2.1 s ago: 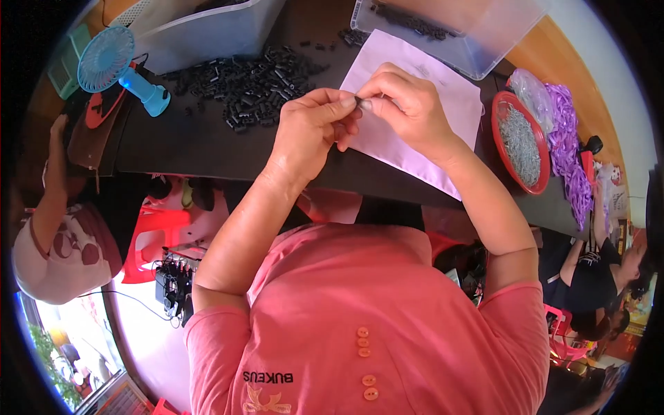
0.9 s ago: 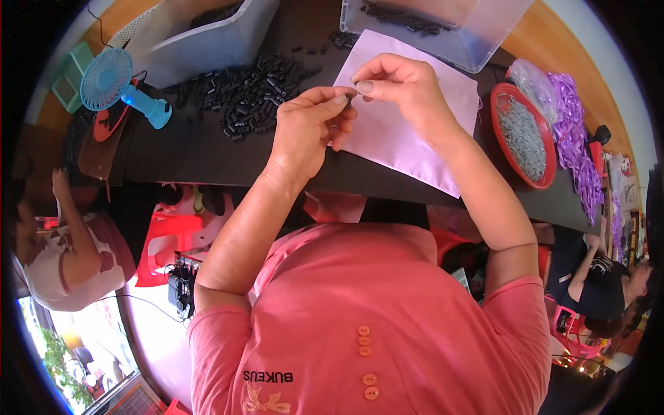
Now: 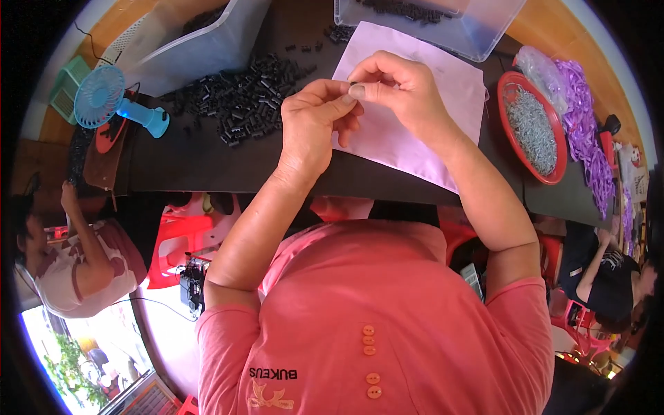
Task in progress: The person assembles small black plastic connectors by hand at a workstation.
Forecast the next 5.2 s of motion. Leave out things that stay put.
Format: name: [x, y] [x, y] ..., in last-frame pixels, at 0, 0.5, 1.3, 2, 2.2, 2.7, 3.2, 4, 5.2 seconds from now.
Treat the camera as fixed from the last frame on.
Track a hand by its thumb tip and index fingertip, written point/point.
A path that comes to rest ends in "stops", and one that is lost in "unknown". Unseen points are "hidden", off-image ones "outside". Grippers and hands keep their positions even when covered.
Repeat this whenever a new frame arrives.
black plastic connector housing: [354, 96] [354, 98] [353, 97] [349, 90] [352, 93] [357, 97] [371, 99] hidden hidden
left hand: [352, 93]/[356, 95] [352, 100]/[353, 95] [349, 99]/[350, 98] [341, 93]/[346, 93] [343, 95]/[350, 93] [345, 93]/[355, 98] [360, 88]/[369, 98] [340, 94]/[341, 85] [280, 131]/[278, 122]
right hand: [358, 89]/[356, 85] [359, 88]/[356, 85] [361, 93]/[354, 90] [353, 104]/[349, 86] [356, 104]/[354, 85] [354, 108]/[359, 91] [361, 102]/[373, 87] [410, 97]/[410, 90] [402, 95]/[402, 90]

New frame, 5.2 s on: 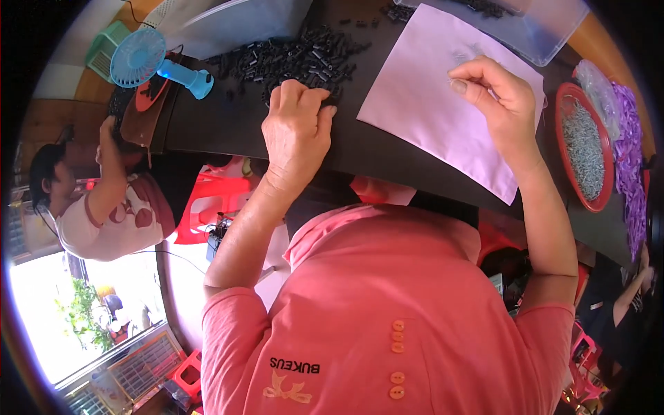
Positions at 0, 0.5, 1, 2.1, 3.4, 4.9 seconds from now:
black plastic connector housing: hidden [345, 89] [427, 75] [416, 85] [437, 124] [434, 127]
left hand: [326, 105]/[326, 95] [346, 95]/[343, 89] [429, 82]/[419, 73] [418, 93]/[413, 83] [434, 128]/[434, 123] [432, 134]/[432, 126]
right hand: [458, 85]/[459, 80] [452, 91]/[452, 87] [435, 73]/[435, 67] [432, 83]/[431, 78] [384, 68]/[372, 65] [430, 68]/[419, 58]

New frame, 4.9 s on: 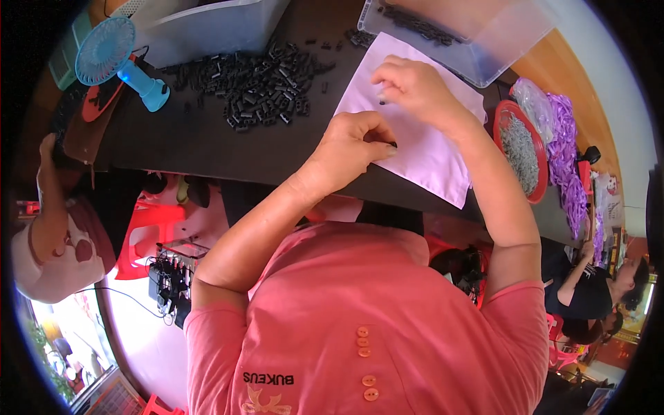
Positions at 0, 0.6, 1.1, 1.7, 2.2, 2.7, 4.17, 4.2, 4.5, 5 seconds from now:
black plastic connector housing: [393, 145] [391, 142] [388, 138] [371, 106] [371, 109] [374, 112] [374, 111] [374, 111] [372, 109] [378, 116]
left hand: [391, 152]/[391, 145] [387, 149]/[386, 142] [384, 145]/[384, 138] [371, 108]/[369, 108] [368, 110]/[366, 110] [373, 114]/[371, 112] [371, 117]/[367, 116] [371, 116]/[367, 116] [366, 112]/[365, 113] [364, 104]/[371, 109]
right hand: [388, 92]/[379, 82] [393, 105]/[385, 96] [396, 98]/[387, 95] [391, 94]/[377, 91] [379, 101]/[372, 102] [383, 104]/[375, 100] [386, 113]/[380, 104] [387, 114]/[380, 105] [381, 117]/[376, 104] [377, 124]/[390, 113]

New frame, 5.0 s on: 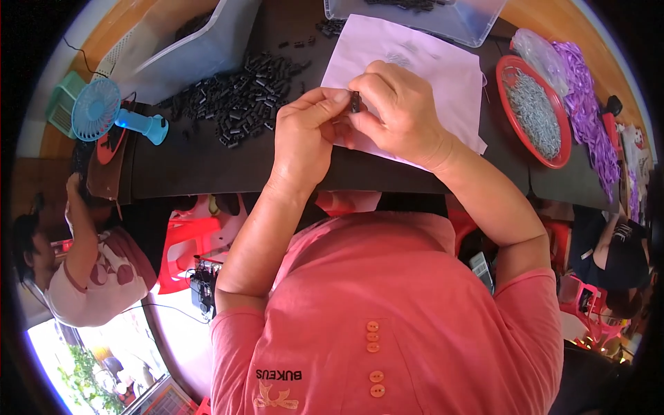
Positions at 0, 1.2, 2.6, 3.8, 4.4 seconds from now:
black plastic connector housing: hidden hidden [267, 116] [359, 84] [360, 89]
left hand: [339, 94]/[350, 97] [395, 91]/[393, 85] [270, 117]/[264, 114] [356, 86]/[357, 87] [355, 88]/[359, 87]
right hand: [358, 111]/[365, 97] [418, 71]/[412, 68] [395, 102]/[392, 96] [365, 71]/[362, 72] [360, 77]/[357, 76]

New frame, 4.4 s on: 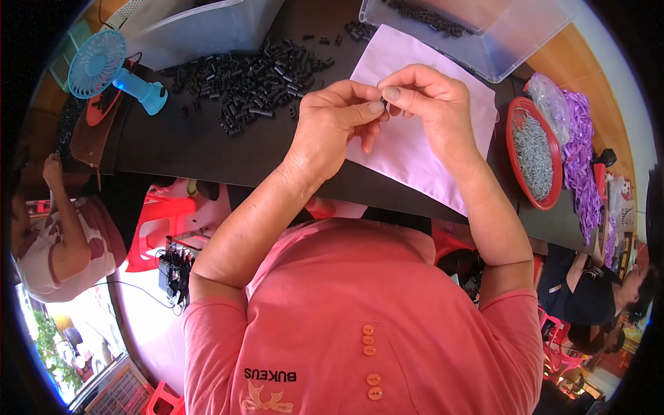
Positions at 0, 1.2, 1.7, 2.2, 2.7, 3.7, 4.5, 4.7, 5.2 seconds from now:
black plastic connector housing: [384, 103] [375, 105] [380, 108] [383, 111] [389, 120] [401, 139] [378, 107] stops
left hand: [379, 101]/[383, 101] [381, 111]/[373, 107] [376, 110]/[374, 107] [379, 113]/[378, 111] [382, 124]/[382, 118] [399, 146]/[400, 138] [376, 111]/[375, 108] stops
right hand: [389, 91]/[385, 90] [396, 98]/[395, 97] [389, 106]/[391, 103] [393, 110]/[393, 104] [397, 117]/[381, 109] [346, 75]/[341, 69] [391, 95]/[385, 89] [389, 101]/[383, 95] [397, 107]/[381, 97]

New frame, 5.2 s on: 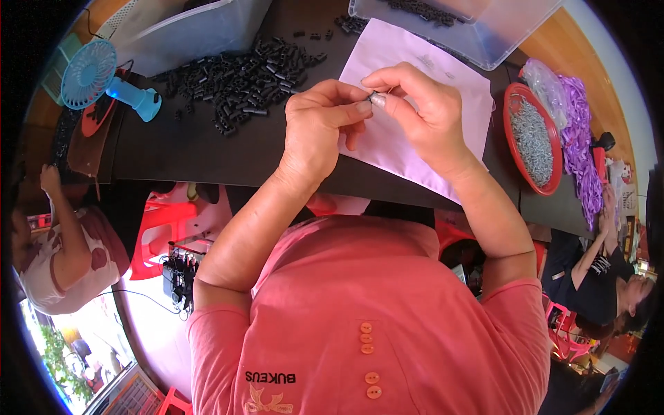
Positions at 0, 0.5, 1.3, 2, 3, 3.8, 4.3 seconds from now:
small black plastic connector insert: [375, 94] [372, 96] [362, 87] [384, 89] hidden hidden hidden
left hand: [367, 104]/[365, 102] [363, 99]/[363, 100] [353, 94]/[356, 94] [347, 83]/[361, 93] [371, 43]/[370, 34] [413, 77]/[418, 87] [316, 30]/[317, 25]
right hand: [392, 98]/[375, 88] [389, 95]/[375, 83] [373, 95]/[369, 85] [372, 107]/[389, 90] [467, 56]/[464, 52] [427, 85]/[418, 74] [423, 83]/[420, 79]

